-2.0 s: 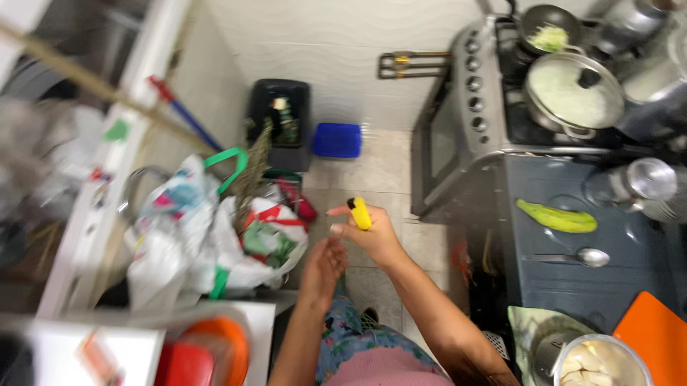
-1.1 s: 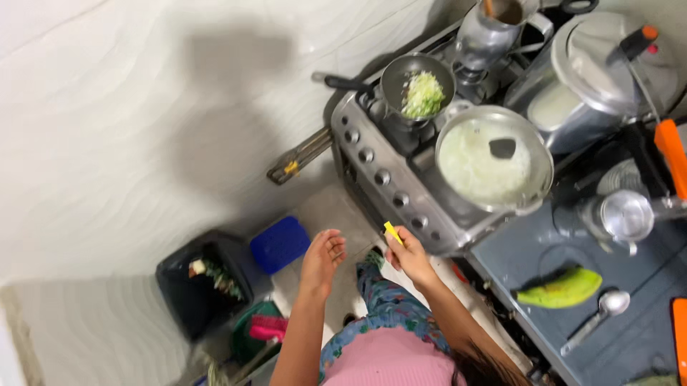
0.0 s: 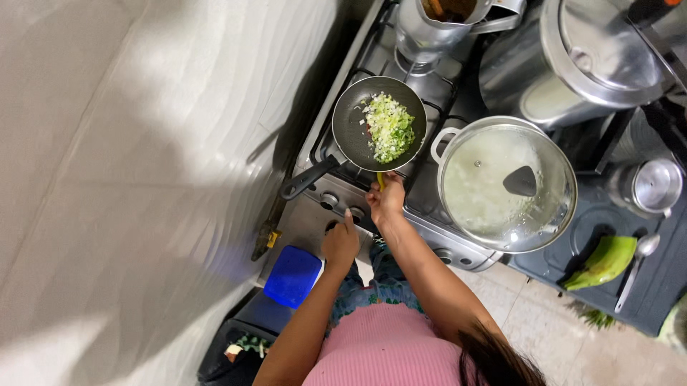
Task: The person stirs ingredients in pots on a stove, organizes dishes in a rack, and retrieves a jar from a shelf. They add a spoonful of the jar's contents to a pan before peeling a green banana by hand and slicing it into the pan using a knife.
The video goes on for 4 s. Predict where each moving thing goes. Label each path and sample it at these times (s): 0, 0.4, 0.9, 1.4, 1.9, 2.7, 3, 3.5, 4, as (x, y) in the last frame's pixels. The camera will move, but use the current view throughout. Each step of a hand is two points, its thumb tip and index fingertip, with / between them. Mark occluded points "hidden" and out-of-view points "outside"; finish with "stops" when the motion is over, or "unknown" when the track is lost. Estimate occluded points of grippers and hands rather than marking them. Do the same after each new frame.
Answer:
yellow lighter: (380, 180) (381, 180) (383, 201) (398, 184) hidden hidden hidden hidden hidden
left hand: (346, 213)/(353, 239) (322, 215)/(335, 238) (319, 198)/(323, 209) (335, 206)/(320, 211) (331, 204)/(317, 215) (281, 173)/(309, 201) (279, 170)/(303, 199) (270, 174)/(300, 197) (282, 172)/(299, 193)
right hand: (386, 175)/(388, 172) (387, 173)/(390, 173) (388, 193)/(385, 186) (404, 175)/(403, 160) (442, 72)/(434, 76) (431, 69)/(432, 76) (430, 67)/(429, 71) (432, 72)/(434, 74) (448, 69)/(450, 81)

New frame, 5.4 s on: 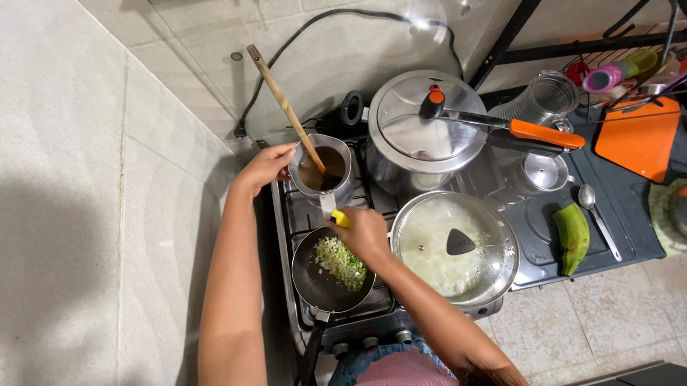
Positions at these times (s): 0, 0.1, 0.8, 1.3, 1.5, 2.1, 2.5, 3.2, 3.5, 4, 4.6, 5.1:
yellow lighter: (339, 218) (335, 219) (305, 216) (314, 214) (317, 212) (335, 263) (371, 288) (512, 299) (522, 263) (526, 257) (536, 264) (536, 264)
left hand: (293, 153)/(297, 144) (295, 149)/(299, 144) (283, 163)/(280, 157) (273, 207)/(267, 203) (255, 228)/(265, 218) (354, 352)/(335, 285) (361, 332)/(337, 278) (446, 343)/(446, 319) (463, 374)/(453, 353) (501, 382)/(478, 358) (431, 346)/(418, 325) (481, 283)/(473, 253)
right hand: (327, 227)/(337, 216) (321, 227)/(330, 216) (292, 222)/(298, 216) (299, 225)/(309, 219) (298, 228)/(310, 218) (328, 263)/(316, 249) (380, 297)/(356, 282) (521, 300)/(509, 296) (531, 272)/(531, 259) (535, 267)/(541, 248) outside (614, 287)/(589, 275)

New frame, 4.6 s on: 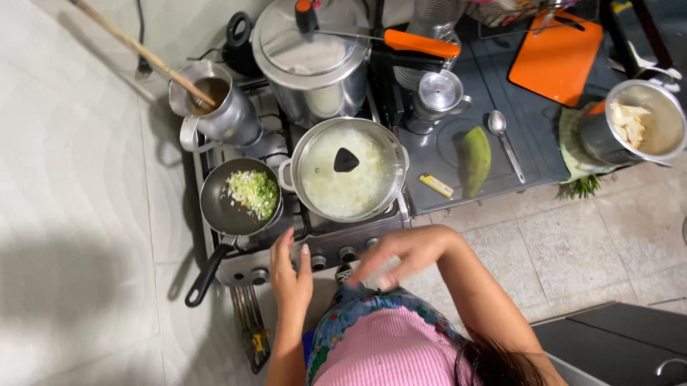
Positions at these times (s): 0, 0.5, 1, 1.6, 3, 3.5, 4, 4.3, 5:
glass pot lid with black knob: (348, 168) (348, 168) (348, 169) (324, 176) (264, 221) (264, 222) (264, 217) stops
metal spoon: (506, 143) (506, 143) (502, 139) hidden (374, 180) (353, 133) (375, 167) (348, 187) (378, 165)
left hand: (302, 247)/(292, 230) (353, 190)/(343, 160) (361, 170)/(340, 151) (320, 181)/(297, 167) (247, 225)/(251, 224) (251, 225)/(253, 223) (247, 221)/(251, 217) (249, 212)/(251, 212) (253, 215)/(256, 215)
right hand: (383, 287)/(350, 286) (472, 185)/(461, 181) (504, 164)/(519, 166) (456, 183)/(442, 175) (399, 175)/(394, 180) (373, 133)/(362, 132) (406, 181)/(414, 182) (378, 185)/(365, 186) (406, 181)/(402, 179)

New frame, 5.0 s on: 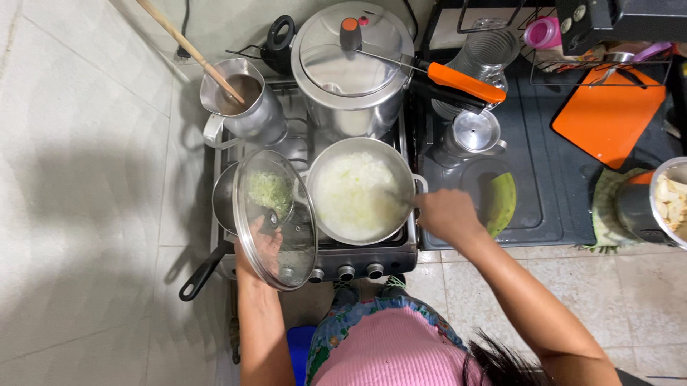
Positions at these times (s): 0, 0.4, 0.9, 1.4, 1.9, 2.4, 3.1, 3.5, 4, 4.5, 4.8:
glass pot lid with black knob: (275, 220) (274, 221) (286, 216) (350, 201) (366, 188) (365, 188) (370, 187) (366, 189) (361, 190) (360, 190) (362, 183)
metal spoon: (397, 197) (363, 195) (389, 192) (400, 214) (450, 215) (502, 197) (524, 179) (524, 186) stops
left hand: (262, 221)/(264, 221) (262, 218)/(264, 221) (271, 213)/(272, 215) (348, 207)/(327, 183) (379, 191)/(364, 168) (379, 191)/(365, 167) (374, 202)/(359, 175) (329, 242)/(310, 226) (327, 243)/(313, 229) (321, 244)/(311, 230) (324, 256)/(311, 239)
right hand: (422, 217)/(419, 214) (387, 203)/(388, 203) (425, 217)/(410, 205) (436, 238)/(420, 228) (474, 240)/(470, 232) (516, 223)/(513, 216) (520, 209)/(533, 207) (418, 209)/(422, 194) (345, 191)/(362, 173) (348, 198)/(364, 166) (378, 221)/(390, 217)

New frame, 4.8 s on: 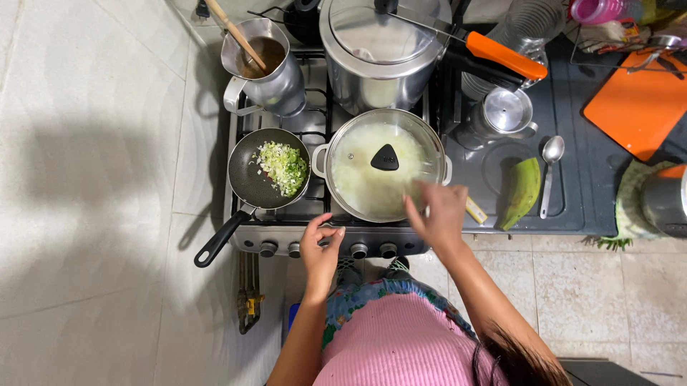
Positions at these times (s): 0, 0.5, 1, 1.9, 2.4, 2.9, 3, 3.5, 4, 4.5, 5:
left hand: (343, 231)/(330, 214) (334, 245)/(329, 239) (315, 248)/(323, 253) (306, 246)/(320, 260) (317, 221)/(334, 245) (431, 216)/(429, 189) (459, 208)/(455, 177) outside outside outside unknown
right hand: (403, 198)/(416, 195) (397, 265)/(399, 265) (388, 248)/(383, 263) (381, 249)/(392, 264) (382, 256)/(390, 247) (484, 257)/(483, 230) (527, 261)/(521, 231) outside outside unknown

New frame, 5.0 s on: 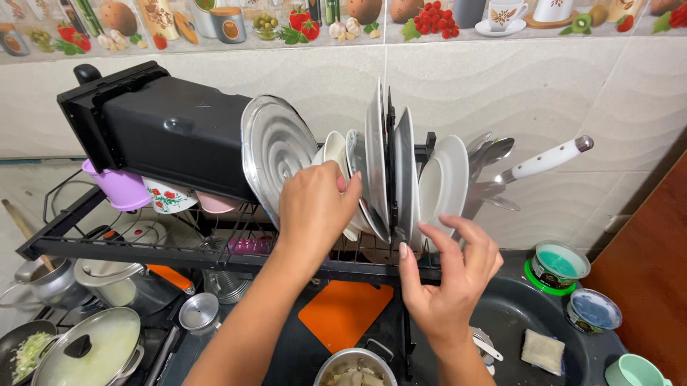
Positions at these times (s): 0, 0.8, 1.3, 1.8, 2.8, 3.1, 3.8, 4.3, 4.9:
yellow lighter: outside outside outside outside outside outside outside outside (226, 360)
white plate with red flowers: (363, 184) (362, 178) (368, 151) (375, 145) outside outside outside outside outside
green banana: hidden hidden hidden hidden hidden outside (261, 345) (279, 342) (279, 342)
left hand: (355, 175)/(336, 193) (345, 159)/(339, 166) (346, 118)/(342, 121) (369, 182)/(366, 217) outside outside outside outside outside
right hand: (408, 246)/(421, 229) (383, 266)/(389, 255) (382, 260)/(389, 241) (372, 226)/(376, 248) outside outside/(202, 385) (263, 353)/(264, 341) outside (220, 373)/(238, 370)

